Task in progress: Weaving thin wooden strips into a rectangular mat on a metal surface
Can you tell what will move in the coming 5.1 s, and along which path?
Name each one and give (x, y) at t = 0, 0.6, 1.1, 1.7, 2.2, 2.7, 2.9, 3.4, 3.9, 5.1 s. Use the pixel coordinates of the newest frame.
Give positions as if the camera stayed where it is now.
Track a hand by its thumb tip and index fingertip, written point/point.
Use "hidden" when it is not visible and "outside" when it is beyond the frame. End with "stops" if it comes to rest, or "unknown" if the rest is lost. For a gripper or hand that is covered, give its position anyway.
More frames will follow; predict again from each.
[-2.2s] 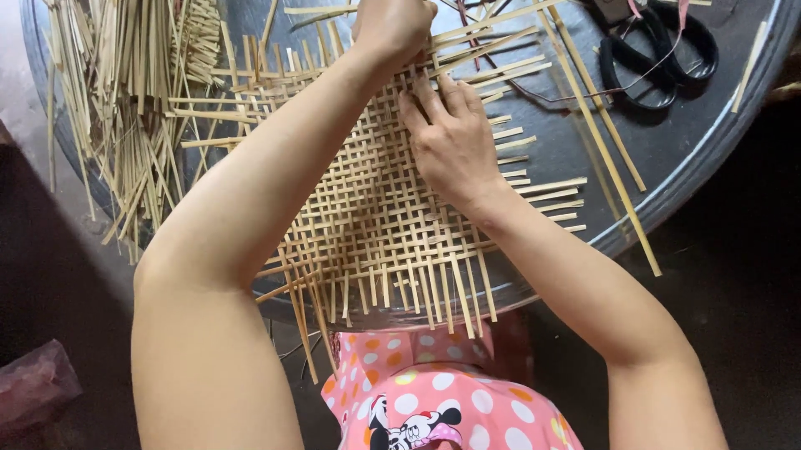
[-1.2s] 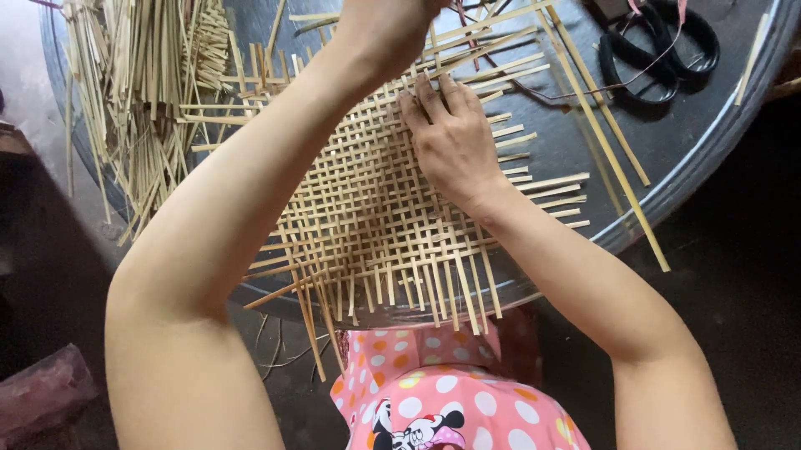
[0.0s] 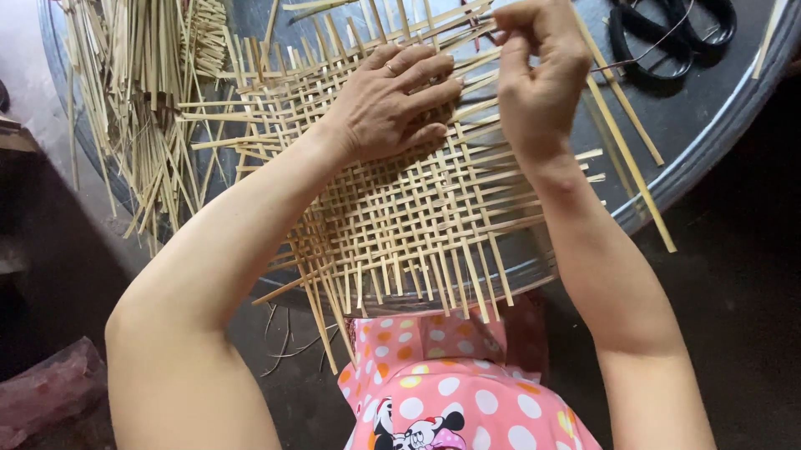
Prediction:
woven bamboo strip mat: (373, 165) (374, 161) (370, 161) (374, 163) (375, 184) (391, 192) (379, 184) (366, 172) (356, 156) (360, 153)
left hand: (447, 131)/(462, 83) (455, 208)/(486, 172) (458, 215)/(473, 183) (464, 213)/(477, 184) unknown
right hand: (515, 31)/(495, 24) (457, 238)/(477, 200) (446, 247)/(465, 214) (454, 247)/(475, 222) (461, 247)/(476, 231) (461, 249)/(476, 233) (462, 246)/(477, 230) (455, 245)/(467, 228) (452, 235)/(460, 213) (451, 237)/(462, 210)

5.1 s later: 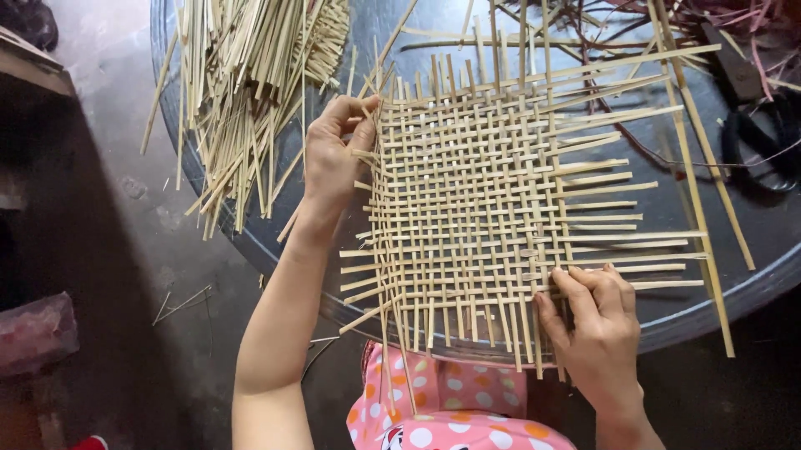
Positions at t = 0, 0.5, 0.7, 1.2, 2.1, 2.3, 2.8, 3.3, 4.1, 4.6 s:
left hand: (376, 115)/(380, 112) (386, 113)/(388, 111) (390, 113)/(390, 114) (397, 116)/(391, 120) (339, 102)/(342, 95) (327, 98)/(334, 95) (315, 97)/(320, 94) (312, 97)/(318, 94) (227, 57)/(227, 46) unknown
right hand: (541, 295)/(559, 271) (542, 296)/(559, 273) (541, 297)/(557, 274) (541, 299)/(557, 276) (544, 299)/(560, 272) (545, 299)/(559, 273) (548, 301)/(559, 277) (547, 302)/(558, 277) (551, 300)/(564, 274) (557, 129)/(575, 92)

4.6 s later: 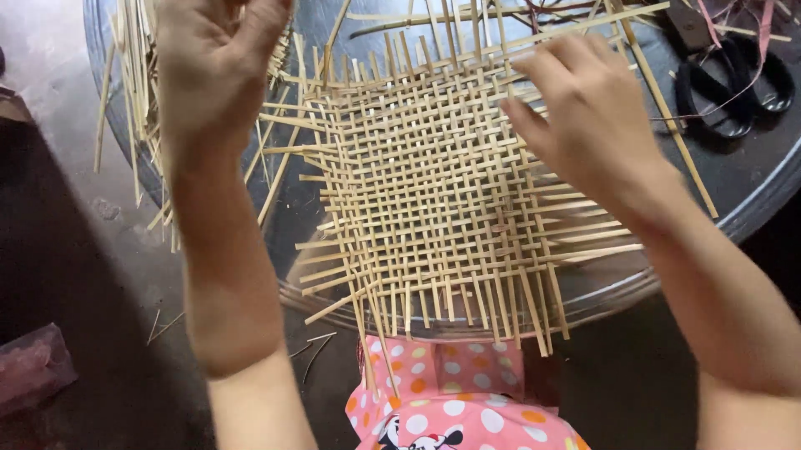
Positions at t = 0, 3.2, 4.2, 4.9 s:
woven bamboo strip mat: (425, 177) (420, 143) (401, 71) (446, 50)
right hand: (500, 109)/(514, 70) (523, 85)/(526, 48) (501, 202)/(478, 175) (669, 32)/outside

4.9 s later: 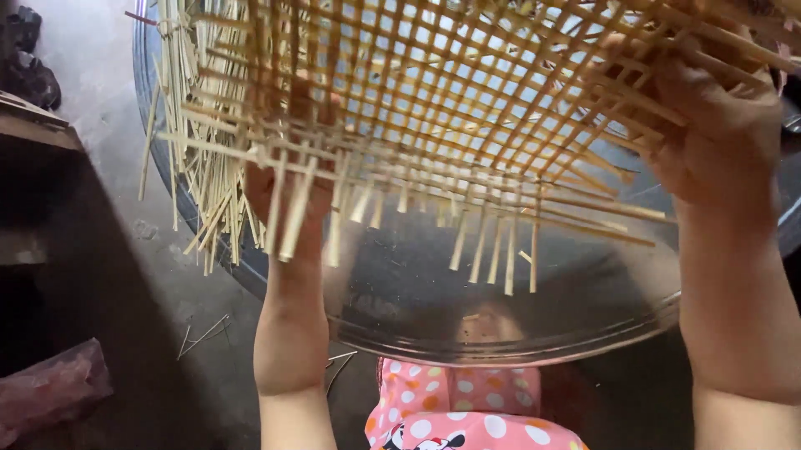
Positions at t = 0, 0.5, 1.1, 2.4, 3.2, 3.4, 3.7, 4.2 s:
woven bamboo strip mat: (451, 69) (478, 89) (504, 94) (493, 96) (487, 104) (486, 106) (485, 107) (495, 106)
left hand: (259, 140)/(264, 109) (261, 152)/(339, 119) (327, 183)/(350, 130) (361, 166)/(368, 150) (357, 162)/(369, 146) (355, 166)/(363, 130) (361, 169)/(366, 144) (360, 187)/(365, 151)
right hand: (666, 59)/(670, 9) (705, 68)/(710, 21) (700, 92)/(707, 78) (685, 107)/(677, 96) (684, 117)/(682, 89) (682, 114)/(696, 73) (703, 131)/(688, 90) (703, 119)/(683, 85)

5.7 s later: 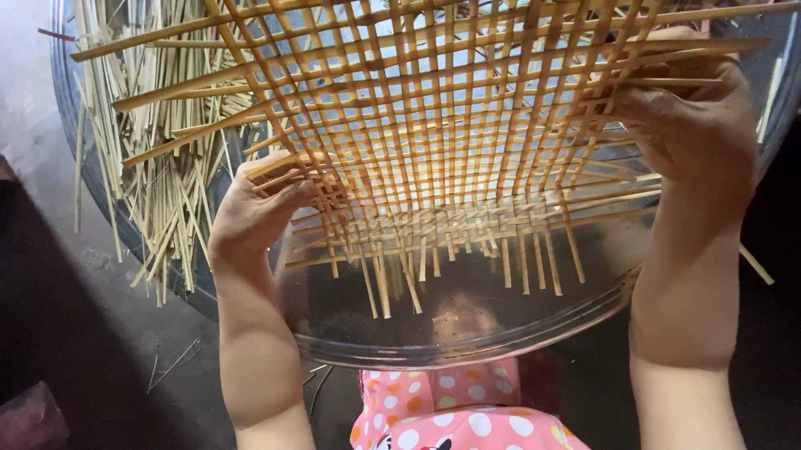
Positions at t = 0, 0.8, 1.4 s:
woven bamboo strip mat: (432, 106) (436, 123) (434, 124)
right hand: (621, 97)/(614, 69) (624, 118)/(605, 86) (625, 113)/(609, 85)

